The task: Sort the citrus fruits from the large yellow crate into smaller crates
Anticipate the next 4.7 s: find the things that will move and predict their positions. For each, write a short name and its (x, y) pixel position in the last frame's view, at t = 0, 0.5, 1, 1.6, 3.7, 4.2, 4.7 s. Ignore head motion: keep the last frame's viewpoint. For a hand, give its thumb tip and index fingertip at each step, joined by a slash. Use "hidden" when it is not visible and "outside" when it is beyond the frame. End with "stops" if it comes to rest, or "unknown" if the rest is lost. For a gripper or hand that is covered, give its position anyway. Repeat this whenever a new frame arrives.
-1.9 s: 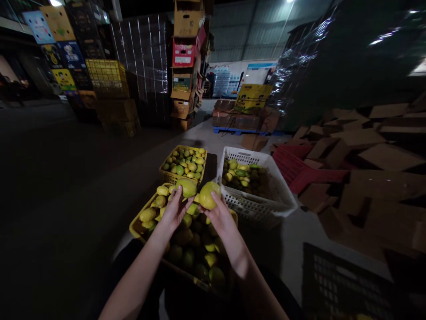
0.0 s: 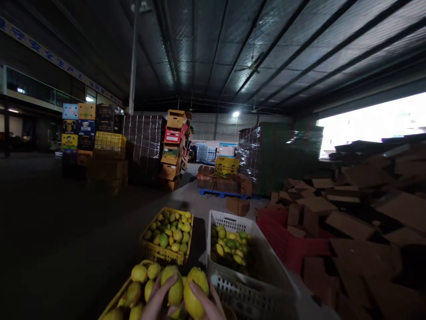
greenish-yellow lemon: (172, 284) (169, 288) (155, 282) (155, 293) hidden hidden hidden
large yellow lemon: (196, 292) (191, 291) (187, 290) (187, 295) (212, 293) outside (227, 235)
left hand: (173, 276)/(169, 264) (173, 279)/(169, 270) (151, 262)/(160, 265) (153, 272)/(163, 272) (157, 265)/(152, 275) unknown

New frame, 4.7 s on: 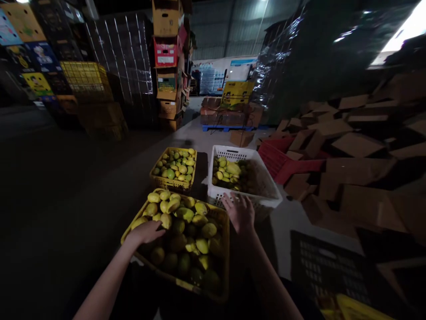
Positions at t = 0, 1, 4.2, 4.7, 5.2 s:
green-tinged oval lemon: hidden hidden (177, 208) (186, 210) (186, 210)
left hand: (164, 232)/(162, 227) (172, 212)/(177, 199) (171, 202)/(180, 195) (178, 197)/(185, 190) (179, 200)/(184, 192)
right hand: (229, 193)/(226, 192) (249, 210)/(244, 202) (212, 203)/(208, 205) unknown

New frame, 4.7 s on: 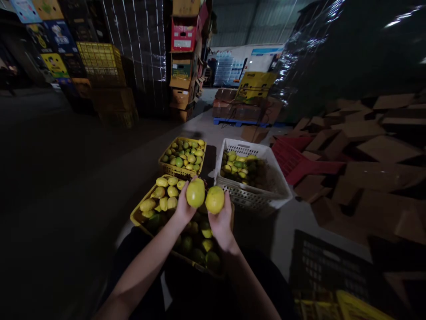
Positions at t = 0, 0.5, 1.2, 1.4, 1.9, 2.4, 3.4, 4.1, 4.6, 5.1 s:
green-tinged oval lemon: (196, 193) (195, 193) (195, 194) (193, 199) (187, 205) (188, 199) (190, 203) (212, 199) (212, 194) (216, 192)
round bright yellow lemon: (215, 201) (213, 201) (210, 203) (210, 206) (208, 210) (207, 204) hidden (179, 178) (183, 178) (188, 179)
left hand: (189, 181)/(196, 175) (189, 184)/(194, 177) (189, 184)/(194, 180) (191, 186)/(193, 183) (184, 184)/(181, 190) (184, 184)/(186, 186) (191, 194)/(196, 191) (174, 170)/(185, 176) (192, 182)/(180, 170) (196, 187)/(187, 173)

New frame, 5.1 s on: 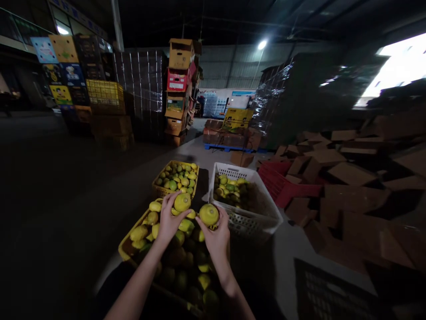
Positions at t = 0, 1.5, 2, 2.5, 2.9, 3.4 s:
green-tinged oval lemon: (209, 215) hidden (202, 217) (203, 217) (208, 235) hidden
round bright yellow lemon: (182, 202) (179, 213) (181, 209) (181, 209) (180, 231) (178, 227)
left hand: (190, 210)/(181, 196) (177, 200)/(188, 203) (173, 204)/(181, 199) (175, 201)/(185, 199) (180, 211)/(190, 212) (178, 210)/(184, 213)

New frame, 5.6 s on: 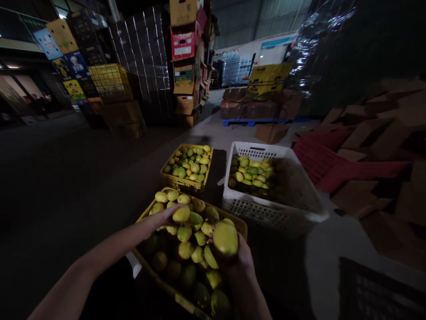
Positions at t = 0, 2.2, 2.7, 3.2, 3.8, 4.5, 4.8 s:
yellow-green lemon: hidden hidden hidden hidden (191, 200) (217, 225) (220, 240)
right hand: (224, 227)/(224, 228) (232, 227)/(229, 227) (205, 261)/(207, 257) (191, 225)/(182, 214) (183, 204)/(191, 196) (215, 233)/(218, 224) (217, 245)/(219, 233)

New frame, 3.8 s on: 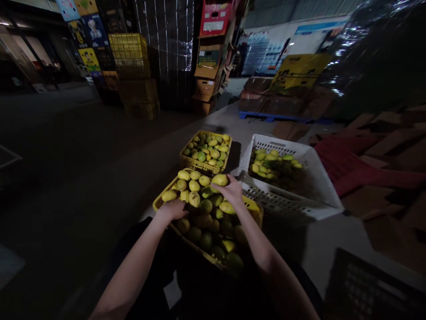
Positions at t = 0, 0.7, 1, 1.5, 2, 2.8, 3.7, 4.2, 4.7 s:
yellow-green lemon: (220, 180) (262, 199) (265, 211) (275, 206) (244, 193) (224, 192) (231, 194) stops
pale yellow lemon: hidden hidden hidden (186, 196) (196, 181) (200, 184) (211, 189) stops
left hand: (187, 213)/(185, 209) (192, 214)/(195, 202) (194, 215)/(198, 195) (201, 212)/(198, 198) (189, 170)/(203, 183) (193, 175)/(198, 178) (200, 176)/(209, 173) (200, 179)/(209, 174) (202, 179)/(211, 174)
right hand: (212, 183)/(219, 178) (263, 204)/(260, 199) (264, 213)/(261, 206) (273, 200)/(268, 199) (242, 180)/(237, 186) (227, 181)/(223, 185) (246, 184)/(234, 185) (245, 181)/(233, 183) (242, 181)/(229, 185)

